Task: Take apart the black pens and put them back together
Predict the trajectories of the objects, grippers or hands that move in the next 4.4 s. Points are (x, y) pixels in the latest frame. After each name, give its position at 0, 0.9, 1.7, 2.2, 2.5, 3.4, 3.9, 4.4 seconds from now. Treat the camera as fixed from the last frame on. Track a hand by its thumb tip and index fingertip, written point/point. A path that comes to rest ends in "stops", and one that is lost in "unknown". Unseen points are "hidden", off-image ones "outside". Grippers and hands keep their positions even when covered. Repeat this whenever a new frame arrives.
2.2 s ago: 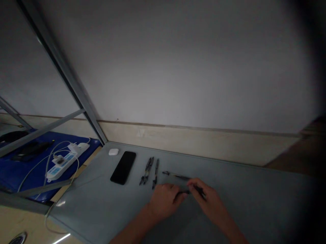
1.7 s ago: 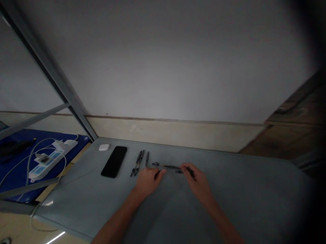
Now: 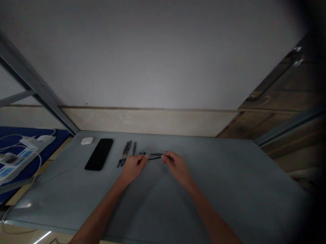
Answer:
left hand: (148, 156)/(145, 167) (145, 152)/(142, 163) (143, 151)/(142, 162) (146, 154)/(145, 163) (143, 152)/(143, 164) (146, 154)/(144, 163) stops

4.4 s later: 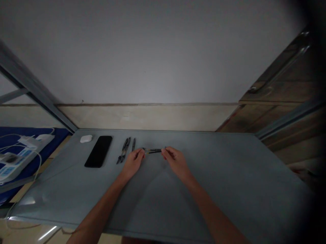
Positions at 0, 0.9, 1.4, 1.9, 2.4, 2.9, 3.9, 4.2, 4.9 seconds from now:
black pen grip section with tip: (137, 156) (135, 154) (136, 155) (136, 154) (135, 155) (134, 156) (136, 157) (134, 154) (144, 160)
left hand: (144, 150)/(144, 159) (142, 147)/(144, 158) (143, 149)/(145, 158) (144, 149)/(145, 156) (143, 147)/(142, 157) (144, 148)/(141, 158) (145, 150)/(143, 158) (143, 149)/(141, 157) (151, 155)/(148, 164)

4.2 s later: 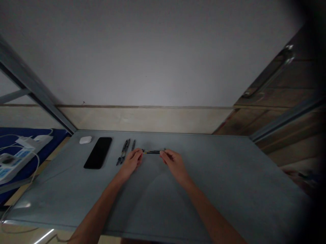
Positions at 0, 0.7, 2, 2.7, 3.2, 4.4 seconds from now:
black pen grip section with tip: (134, 155) (144, 161) (146, 164) (148, 164) (149, 160) (152, 162)
thin black ink refill: (154, 153) (158, 154) (154, 159) (154, 159) (156, 158) (160, 161)
left hand: (143, 150)/(141, 158) (151, 156)/(148, 165) (155, 164)/(151, 168) (156, 167)/(156, 166) (154, 162)/(157, 158) (154, 164)/(156, 166)
right hand: (161, 151)/(161, 159) (166, 147)/(163, 152) (159, 154)/(157, 156) (157, 156)/(155, 159) (160, 154)/(158, 156) (158, 161)/(155, 162)

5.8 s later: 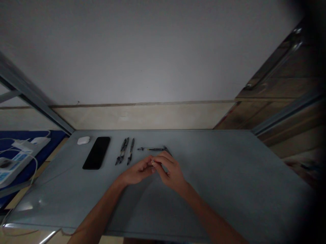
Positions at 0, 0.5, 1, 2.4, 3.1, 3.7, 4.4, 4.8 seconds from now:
black pen grip section with tip: (148, 167) (149, 168) (149, 169) (149, 168) (154, 176) (152, 180) (151, 179) (151, 177)
left hand: (156, 170)/(158, 167) (159, 170)/(163, 168) (159, 169)/(164, 168) (158, 169)/(162, 169) (159, 170)/(157, 178) (158, 169)/(159, 173) stops
right hand: (155, 163)/(152, 164) (156, 161)/(154, 163) (157, 161)/(155, 163) (157, 160)/(155, 162) (160, 152)/(159, 157) (159, 150)/(157, 155) (160, 149)/(159, 154) (161, 149)/(160, 153)

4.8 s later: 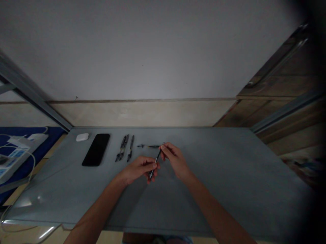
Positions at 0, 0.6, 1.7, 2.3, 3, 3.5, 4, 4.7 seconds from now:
black pen upper barrel with clip: hidden hidden (169, 147) (166, 144) (164, 148) (158, 153) (163, 155) (161, 155)
black pen grip section with tip: (151, 174) (151, 174) (137, 154) (142, 158) (144, 159) (147, 158) (148, 158) (150, 160)
thin black ink refill: (158, 156) (157, 156) (149, 147) (151, 152) (154, 154) hidden hidden hidden
left hand: (158, 165)/(160, 169) (158, 163)/(158, 168) (146, 149)/(146, 156) (152, 154)/(150, 160) (153, 156)/(153, 162) (155, 159)/(155, 158) (153, 157)/(152, 163) (155, 160)/(156, 159)
right hand: (162, 146)/(160, 150) (159, 147)/(158, 152) (169, 148)/(170, 149) (167, 144)/(165, 142) (164, 148)/(162, 146) (155, 155)/(153, 154) (156, 153)/(158, 159) (155, 153)/(159, 162)

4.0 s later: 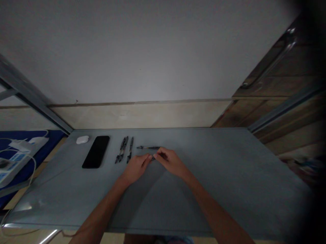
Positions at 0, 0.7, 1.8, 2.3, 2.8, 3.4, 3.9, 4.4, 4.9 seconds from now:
black pen upper barrel with clip: (161, 155) (160, 156) (145, 149) (171, 149) (168, 149) (176, 148) (177, 147) (175, 148) (175, 149)
black pen grip section with tip: (148, 159) (149, 161) (143, 168) (146, 157) (162, 163) (165, 157) stops
left hand: (152, 157)/(151, 164) (154, 161)/(155, 160) (147, 151)/(149, 152) (152, 155)/(153, 158) (162, 170)/(155, 175) (153, 160)/(150, 164) stops
right hand: (155, 154)/(157, 160) (154, 154)/(158, 163) (148, 160)/(149, 149) (163, 145)/(163, 145) (172, 139)/(168, 144) (184, 137)/(185, 148) (184, 138)/(185, 147) (181, 140)/(183, 148) (181, 139)/(183, 148)

